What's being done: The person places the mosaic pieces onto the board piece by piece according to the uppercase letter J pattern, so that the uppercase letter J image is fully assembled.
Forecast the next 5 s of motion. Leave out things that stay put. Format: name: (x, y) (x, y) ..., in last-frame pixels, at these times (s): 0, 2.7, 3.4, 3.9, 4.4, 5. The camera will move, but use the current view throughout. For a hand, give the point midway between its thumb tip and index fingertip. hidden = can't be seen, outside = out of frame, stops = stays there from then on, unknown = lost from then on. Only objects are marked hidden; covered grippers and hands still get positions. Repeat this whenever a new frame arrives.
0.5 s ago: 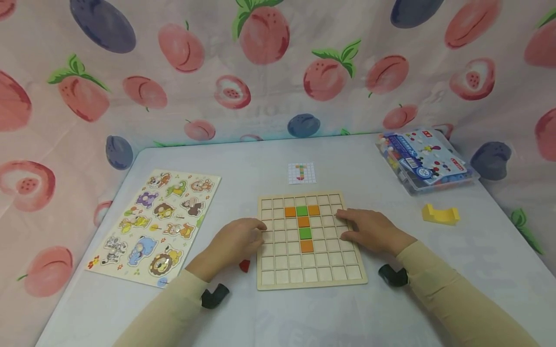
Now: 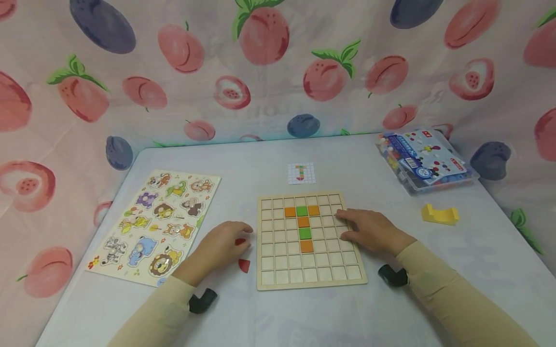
left hand: (252, 239) (249, 246) (240, 238) (246, 241) (240, 238) (240, 238)

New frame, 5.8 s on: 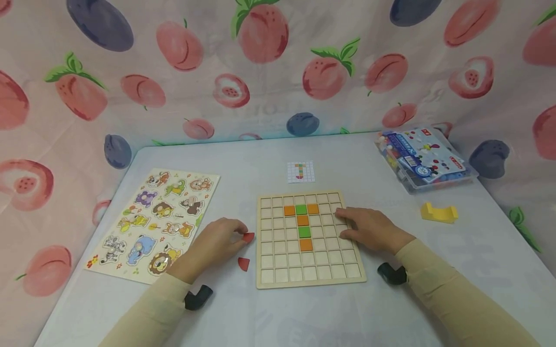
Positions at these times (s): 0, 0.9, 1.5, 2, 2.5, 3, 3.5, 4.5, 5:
red quarter-circle mosaic piece: (248, 237) (275, 248) (285, 253) (292, 256) (296, 257) (298, 259) (304, 259) (308, 258) (308, 257)
left hand: (250, 238) (276, 249) (284, 254) (291, 256) (296, 258) (299, 260) (304, 260) stops

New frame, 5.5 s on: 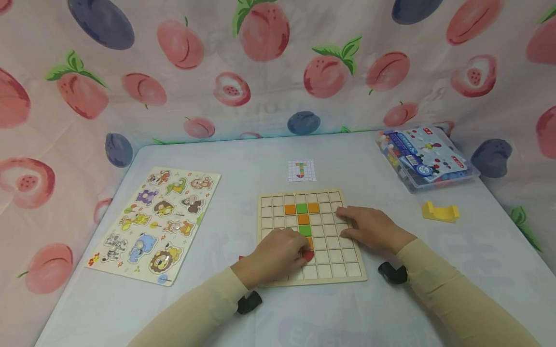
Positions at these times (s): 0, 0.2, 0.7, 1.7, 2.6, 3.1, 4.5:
left hand: (308, 255) (308, 256) (308, 256) (294, 248) (261, 249) (253, 256) (257, 254)

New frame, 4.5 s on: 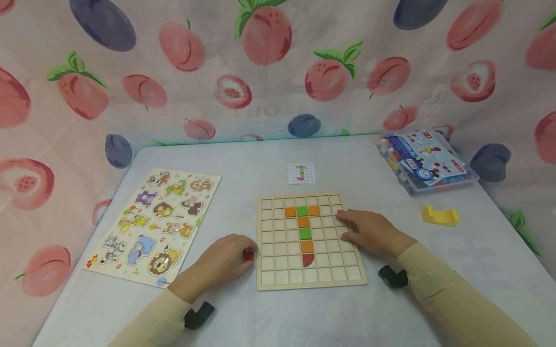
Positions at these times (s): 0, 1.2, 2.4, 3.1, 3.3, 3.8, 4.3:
red quarter-circle mosaic piece: (248, 255) (273, 254) (288, 258) (290, 259) (291, 259) (294, 260) (297, 260)
left hand: (257, 257) (281, 256) (295, 261) (296, 259) stops

